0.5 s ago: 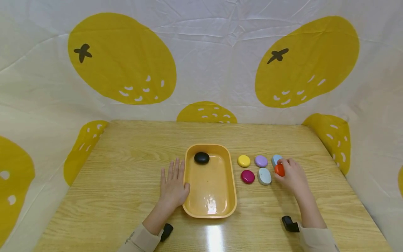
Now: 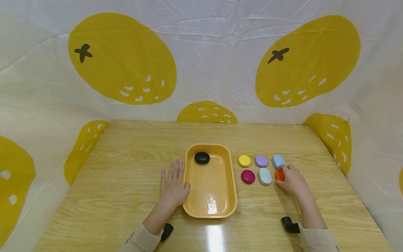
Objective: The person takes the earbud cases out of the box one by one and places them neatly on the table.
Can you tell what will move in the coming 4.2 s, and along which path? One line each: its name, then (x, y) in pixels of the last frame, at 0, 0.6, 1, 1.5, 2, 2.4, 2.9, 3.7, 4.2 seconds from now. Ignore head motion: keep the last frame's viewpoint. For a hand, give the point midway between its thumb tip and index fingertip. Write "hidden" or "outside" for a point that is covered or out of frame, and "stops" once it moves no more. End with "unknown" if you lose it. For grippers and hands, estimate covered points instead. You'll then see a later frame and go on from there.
black earbud case: (202, 158) (202, 158) (202, 158) (202, 158) (201, 157) (200, 158) (208, 161) (251, 185) (251, 194)
right hand: (280, 177) (275, 169) (242, 153) (204, 157) (195, 163) (195, 164) (203, 167) (247, 192) (247, 203)

